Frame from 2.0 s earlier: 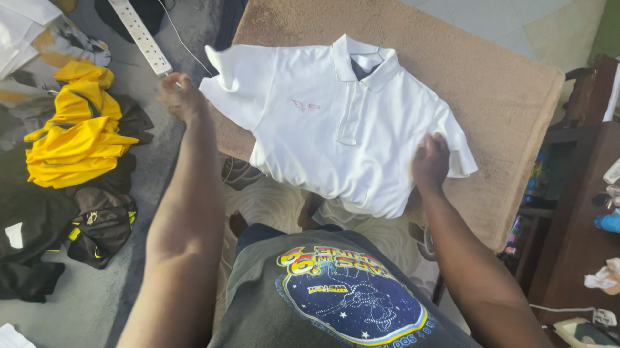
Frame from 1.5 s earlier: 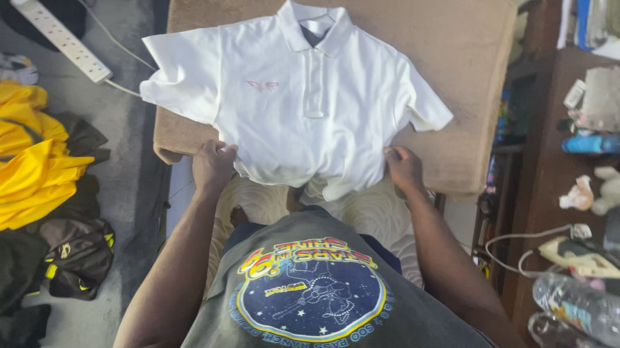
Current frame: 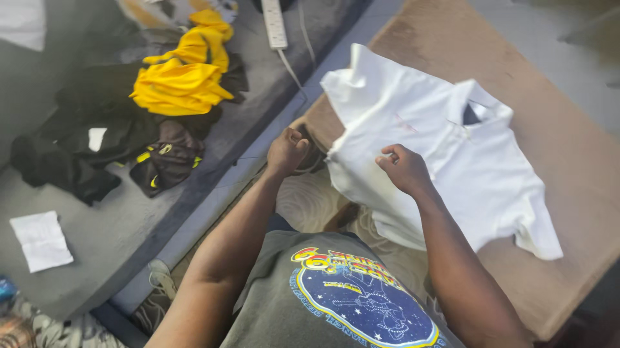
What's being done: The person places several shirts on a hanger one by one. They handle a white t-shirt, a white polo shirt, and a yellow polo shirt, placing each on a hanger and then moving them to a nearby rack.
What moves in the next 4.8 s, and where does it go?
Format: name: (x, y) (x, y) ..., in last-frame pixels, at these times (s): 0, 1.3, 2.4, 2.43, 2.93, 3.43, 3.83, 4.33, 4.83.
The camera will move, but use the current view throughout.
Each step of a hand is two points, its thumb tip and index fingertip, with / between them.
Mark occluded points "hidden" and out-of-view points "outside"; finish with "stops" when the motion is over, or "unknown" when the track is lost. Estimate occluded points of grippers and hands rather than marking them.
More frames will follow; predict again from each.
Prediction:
yellow jersey with black trim: (184, 75) (203, 74) (292, 120) (301, 118) (357, 142) (422, 116) (413, 119) (414, 112) (429, 111)
left hand: (304, 143)/(296, 139) (201, 99)/(199, 95) (279, 78)/(281, 64) (280, 73)/(281, 61) (331, 96)/(336, 81) unknown
right hand: (378, 161)/(386, 153) (269, 138)/(277, 133) (373, 97)/(363, 86) (379, 97)/(370, 89) (428, 194)/(430, 189) (553, 95)/(582, 86) (405, 198)/(413, 208) (453, 155)/(450, 155) (423, 156)/(439, 148)

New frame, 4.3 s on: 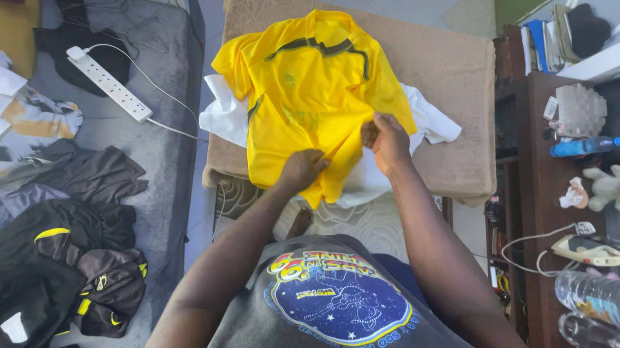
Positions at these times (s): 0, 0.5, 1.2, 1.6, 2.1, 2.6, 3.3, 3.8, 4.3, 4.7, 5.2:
yellow jersey with black trim: (312, 106) (323, 103) (315, 108) (306, 111) (286, 125) (312, 55) (298, 58) (296, 65) (298, 66) (300, 62) (296, 65)
left hand: (328, 162)/(321, 160) (317, 106)/(315, 117) (323, 139)/(339, 121) (292, 108)/(291, 88) (273, 116)/(272, 96) (288, 20)/(285, 9) (275, 112)/(273, 100) (286, 101)/(288, 96) (297, 107)/(302, 102) (297, 105)/(302, 93) (289, 89)/(284, 94)
right hand: (371, 121)/(368, 121) (347, 140)/(355, 123) (359, 166)/(360, 137) (346, 103)/(333, 92) (323, 107)/(310, 100) outside (342, 105)/(337, 98) (338, 108)/(330, 102) (330, 100)/(327, 95) (321, 105)/(312, 91) (318, 109)/(313, 101)

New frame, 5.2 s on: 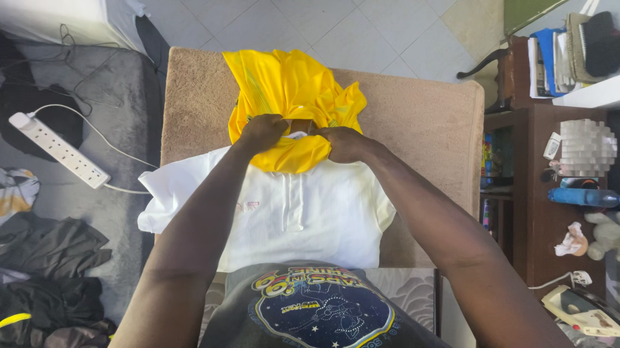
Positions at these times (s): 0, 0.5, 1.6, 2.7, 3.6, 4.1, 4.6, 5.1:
white polo shirt: (300, 215) (300, 215) (300, 215) (330, 217) (314, 217) (267, 197) (292, 219) (290, 236)
yellow jersey with black trim: (293, 100) (301, 102) (293, 112) (325, 102) (349, 163) (349, 167) (344, 169) (318, 149)
wire hanger: hidden hidden (305, 124) (296, 107) (322, 91) (313, 127) (328, 121) (381, 99)
left hand: (286, 123)/(282, 125) (293, 94)/(283, 103) (290, 143)/(293, 131) (323, 122)/(318, 126) (341, 100)/(335, 105) (330, 133)/(329, 119) (278, 121)/(272, 122) (233, 114)/(244, 107)
right hand: (316, 152)/(312, 140) (319, 154)/(314, 145) (337, 190)/(331, 165) (404, 128)/(393, 127) (403, 160)/(411, 147) (327, 139)/(325, 116) (324, 123)/(325, 118) (355, 115)/(355, 111)

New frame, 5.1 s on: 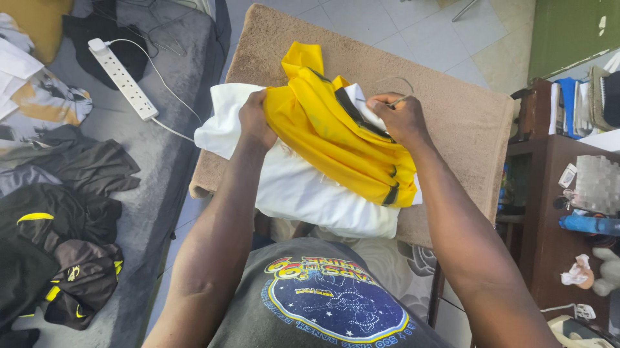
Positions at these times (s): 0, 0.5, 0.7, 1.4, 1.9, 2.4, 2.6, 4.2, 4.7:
white polo shirt: (300, 189) (322, 195) (339, 211) (333, 132) (150, 179) (152, 178) (183, 177) hidden (116, 182)
yellow jersey with black trim: (331, 135) (350, 138) (357, 144) (309, 190) (174, 206) (182, 211) (190, 212) hidden (190, 180)
wire hanger: (392, 97) (458, 110) (474, 84) (441, 63) (268, 76) (214, 90) (201, 92) hidden hidden
left hand: (263, 93)/(273, 90) (242, 96)/(247, 98) (247, 153)/(251, 154) (213, 113)/(226, 106) (11, 120)/(5, 99) (183, 140)/(163, 107) (192, 132)/(176, 126) unknown
right hand: (370, 106)/(369, 106) (426, 113)/(424, 112) (442, 83)/(443, 82) (375, 86)/(376, 82) (210, 106)/(217, 103) (176, 114)/(182, 107) (212, 129)/(213, 95) (304, 206)/(305, 208) (184, 80)/(208, 38)

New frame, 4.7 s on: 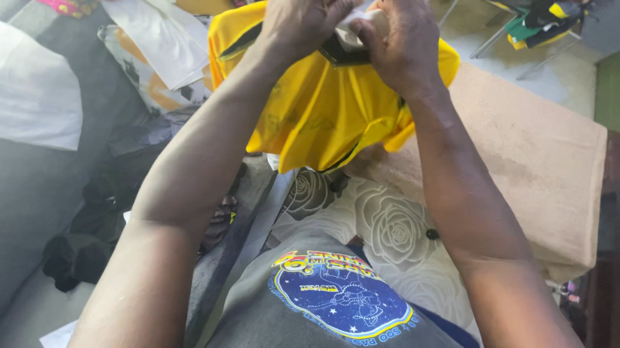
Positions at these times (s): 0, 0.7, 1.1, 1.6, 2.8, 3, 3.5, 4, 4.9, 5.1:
white polo shirt: (356, 31) (405, 30) (437, 19) (406, 59) (423, 75) (432, 75) (401, 62) (401, 63) (345, 56) (416, 63)
yellow jersey with black trim: (325, 106) (336, 105) (355, 100) (357, 122) (360, 133) (357, 133) (367, 130) (359, 131) (321, 120) (369, 129)
wire hanger: hidden hidden outside (454, 24) (481, 46) (495, 46) (447, 38) (444, 39) (378, 22) (465, 26)
right hand: (358, 22)/outside outside/(446, 18) outside/(483, 12) (433, 30)/(433, 34) (457, 56)/(455, 58) (467, 51)/(464, 56) (460, 84)/(469, 61) (483, 103)/(496, 88) (406, 76)/(415, 64) (477, 94)/(487, 83)

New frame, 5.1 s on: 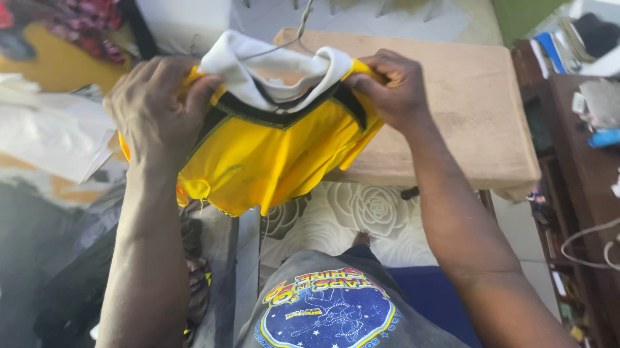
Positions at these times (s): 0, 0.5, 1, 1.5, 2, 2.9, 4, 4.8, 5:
white polo shirt: (276, 77) (545, 86) outside outside (570, 10) outside outside (462, 10) (455, 24)
yellow jersey with black trim: (266, 155) (471, 178) (614, 149) (607, 157) (559, 85) (472, 43) outside outside (385, 6)
wire hanger: (301, 29) (595, 47) (601, 20) outside outside outside hidden (487, 20) (481, 39)
left hand: (215, 81)/(190, 73) (496, 66)/(476, 54) outside outside/(614, 37) outside outside outside (439, 54)/(418, 46) (432, 58)/(411, 53)
right hand: (346, 81)/(351, 66) (618, 109)/outside outside outside outside outside outside (460, 24)/(462, 25) (453, 48)/(459, 42)

